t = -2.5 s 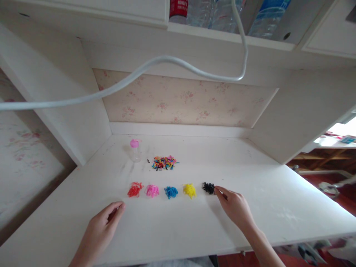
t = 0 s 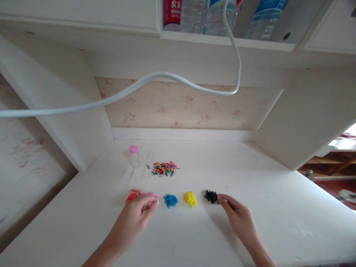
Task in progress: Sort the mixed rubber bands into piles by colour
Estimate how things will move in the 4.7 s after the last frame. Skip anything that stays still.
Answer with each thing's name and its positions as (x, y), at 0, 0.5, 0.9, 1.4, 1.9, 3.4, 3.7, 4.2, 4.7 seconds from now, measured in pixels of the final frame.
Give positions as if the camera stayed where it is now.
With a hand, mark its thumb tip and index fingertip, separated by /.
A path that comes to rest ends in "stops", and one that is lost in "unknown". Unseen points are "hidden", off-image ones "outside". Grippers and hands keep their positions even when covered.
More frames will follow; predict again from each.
left hand: (157, 201)/(159, 204) (125, 213)/(127, 216) (127, 213)/(129, 215) (127, 216)/(129, 216) (125, 215)/(129, 216) (171, 177)/(170, 176) (173, 174)/(173, 172) (168, 171)/(168, 173) unknown
right hand: (219, 197)/(216, 196) (154, 167)/(155, 168) (147, 170)/(150, 166) (151, 169)/(153, 168) (147, 164)/(149, 165) (221, 200)/(219, 198) (222, 201)/(219, 199) stops

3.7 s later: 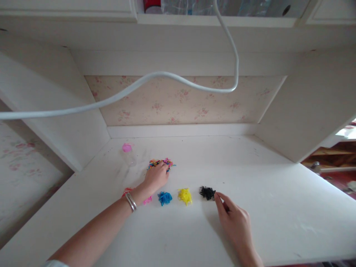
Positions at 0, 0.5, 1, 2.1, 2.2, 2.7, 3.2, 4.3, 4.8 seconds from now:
yellow rubber band: hidden hidden hidden hidden hidden hidden (167, 166) (179, 179) hidden
right hand: (217, 197)/(215, 196) (216, 198)/(215, 197) (219, 196)/(217, 197) (219, 197)/(217, 197) (217, 196)/(216, 197) (180, 176)/(179, 177) (166, 165)/(167, 167) (180, 178)/(181, 180) (187, 201)/(186, 198)

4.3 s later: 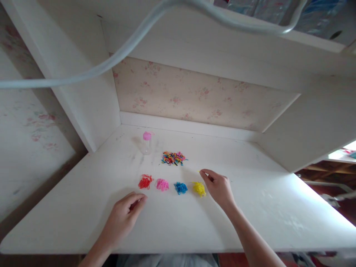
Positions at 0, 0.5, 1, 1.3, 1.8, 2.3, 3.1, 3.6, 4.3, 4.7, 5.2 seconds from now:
yellow rubber band: hidden hidden hidden hidden hidden hidden hidden (174, 154) (200, 179) hidden hidden
left hand: (145, 200)/(148, 201) (147, 200)/(149, 199) (170, 178)/(170, 182) (168, 169)/(168, 169) (165, 163)/(164, 161) (164, 162)/(164, 163) (169, 159)/(166, 159) (174, 156)/(174, 157) (199, 180)/(199, 181) (198, 174)/(198, 176) (151, 190)/(153, 189)
right hand: (203, 172)/(200, 174) (207, 193)/(203, 190) (207, 195)/(202, 192) (210, 196)/(205, 192) (211, 196)/(206, 193) (212, 197)/(206, 193) (212, 197)/(206, 194) (216, 195)/(210, 193) (221, 194)/(216, 194) (222, 194)/(216, 193) (212, 183)/(208, 183)

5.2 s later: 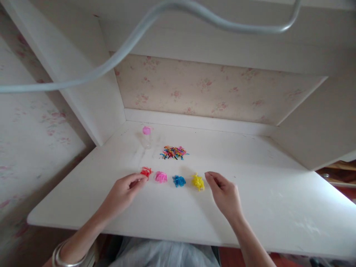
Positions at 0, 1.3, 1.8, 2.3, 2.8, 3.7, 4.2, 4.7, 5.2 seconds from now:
yellow rubber band: hidden hidden (182, 152) (198, 173) hidden hidden hidden hidden hidden
left hand: (145, 180)/(148, 180) (130, 189)/(135, 189) (133, 190)/(136, 189) (137, 191)/(138, 189) (140, 186)/(141, 184) (167, 157)/(169, 157) (164, 154)/(164, 155) stops
right hand: (207, 176)/(205, 177) (167, 152)/(168, 154) (184, 152)/(183, 155) (202, 171)/(199, 174) (215, 173)/(211, 175) (224, 198)/(219, 197) stops

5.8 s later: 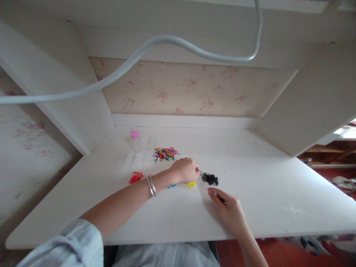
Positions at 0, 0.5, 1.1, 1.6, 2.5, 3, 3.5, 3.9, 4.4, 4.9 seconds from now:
yellow rubber band: hidden hidden hidden hidden hidden (175, 156) (183, 164) (186, 173) hidden hidden
left hand: (198, 172)/(198, 174) (203, 171)/(203, 174) (146, 192)/(147, 197) (134, 202)/(126, 216) (133, 201)/(124, 214) (134, 201)/(126, 213) (135, 201)/(126, 214) (136, 202)/(128, 214) (136, 202)/(129, 214) (145, 186)/(141, 196)
right hand: (211, 192)/(207, 191) (212, 192)/(208, 192) (207, 184)/(204, 184) (173, 161)/(172, 163) (167, 158)/(169, 161) (176, 154)/(175, 158) (187, 162)/(184, 164) (190, 172)/(188, 175) (194, 170)/(191, 172) (201, 193)/(197, 193)

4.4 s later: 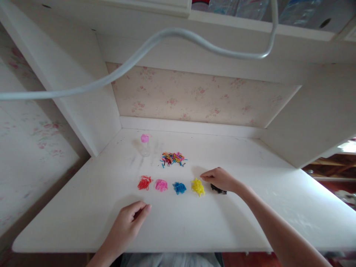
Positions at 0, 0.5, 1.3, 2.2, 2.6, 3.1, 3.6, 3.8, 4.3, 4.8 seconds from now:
blue rubber band: (164, 165) (164, 165) (165, 164) (179, 177) (177, 181) hidden hidden hidden hidden hidden
blue rubber band: (186, 159) (186, 159) (186, 159) (186, 159) (186, 159) (186, 159) (186, 159) (187, 159) (195, 164) (189, 157)
left hand: (149, 208)/(141, 220) (158, 192)/(154, 202) (164, 166)/(164, 168) (179, 176)/(178, 179) (179, 180)/(177, 184) (162, 188)/(164, 191) (145, 202)/(148, 202) (146, 204)/(150, 203) stops
right hand: (205, 178)/(200, 179) (214, 201)/(208, 201) (218, 204)/(212, 202) (218, 203)/(212, 202) (218, 203)/(212, 202) (212, 189)/(206, 188) (190, 160)/(188, 158) (189, 159)/(188, 159) (198, 162)/(198, 165) (192, 156)/(192, 157)

